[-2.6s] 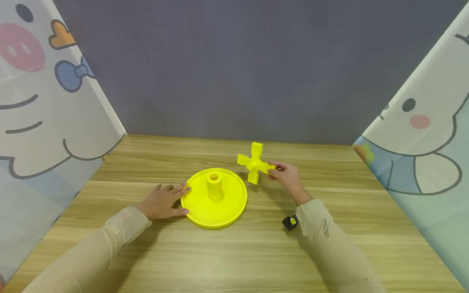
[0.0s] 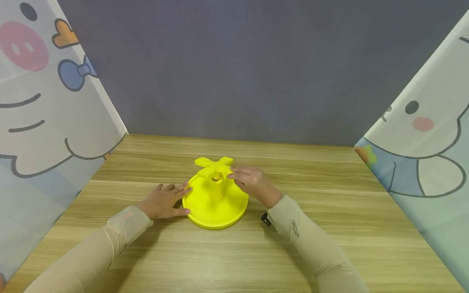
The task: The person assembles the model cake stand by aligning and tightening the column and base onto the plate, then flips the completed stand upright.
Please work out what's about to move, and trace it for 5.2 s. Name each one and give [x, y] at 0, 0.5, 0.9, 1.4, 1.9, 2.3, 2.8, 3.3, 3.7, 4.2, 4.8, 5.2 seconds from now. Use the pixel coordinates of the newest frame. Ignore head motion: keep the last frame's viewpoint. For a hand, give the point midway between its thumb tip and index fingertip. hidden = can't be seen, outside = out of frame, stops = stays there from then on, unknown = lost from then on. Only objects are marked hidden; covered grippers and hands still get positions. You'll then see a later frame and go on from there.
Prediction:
right hand: [230, 179] [228, 185] [227, 187] [227, 187] [226, 165] [226, 169] [227, 176] [227, 188] [227, 173] [228, 174] [228, 180] [226, 185]

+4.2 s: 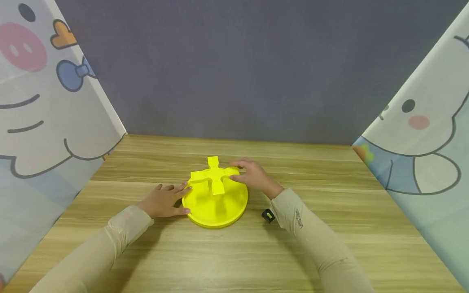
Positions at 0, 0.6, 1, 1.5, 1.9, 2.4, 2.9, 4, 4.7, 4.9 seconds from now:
right hand: [228, 174] [227, 180] [226, 184] [226, 168] [220, 166] [223, 176] [219, 183] [225, 178] [249, 156] [252, 168]

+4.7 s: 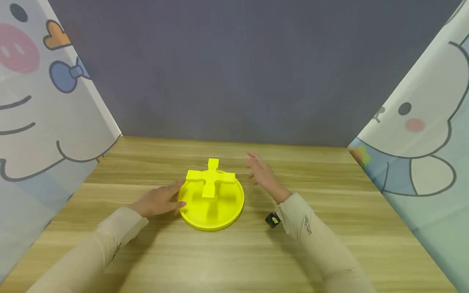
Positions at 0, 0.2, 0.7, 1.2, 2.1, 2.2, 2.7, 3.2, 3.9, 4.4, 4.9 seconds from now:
yellow round plate with column: [211, 200] [211, 200] [211, 200] [211, 200] [208, 202] [207, 202] [208, 197] [208, 192] [210, 183] [211, 173] [211, 169]
yellow cross-shaped base: [211, 176] [211, 176] [211, 176] [211, 176] [207, 175] [205, 174] [208, 163] [210, 156] [209, 148] [214, 145] [212, 143]
left hand: [182, 195] [172, 178] [174, 194] [178, 196] [176, 199] [176, 201] [173, 190] [174, 185] [173, 180] [177, 178] [177, 169]
right hand: [244, 157] [247, 169] [240, 193] [237, 196] [236, 194] [234, 194] [235, 193] [240, 201] [239, 187] [240, 184] [239, 170]

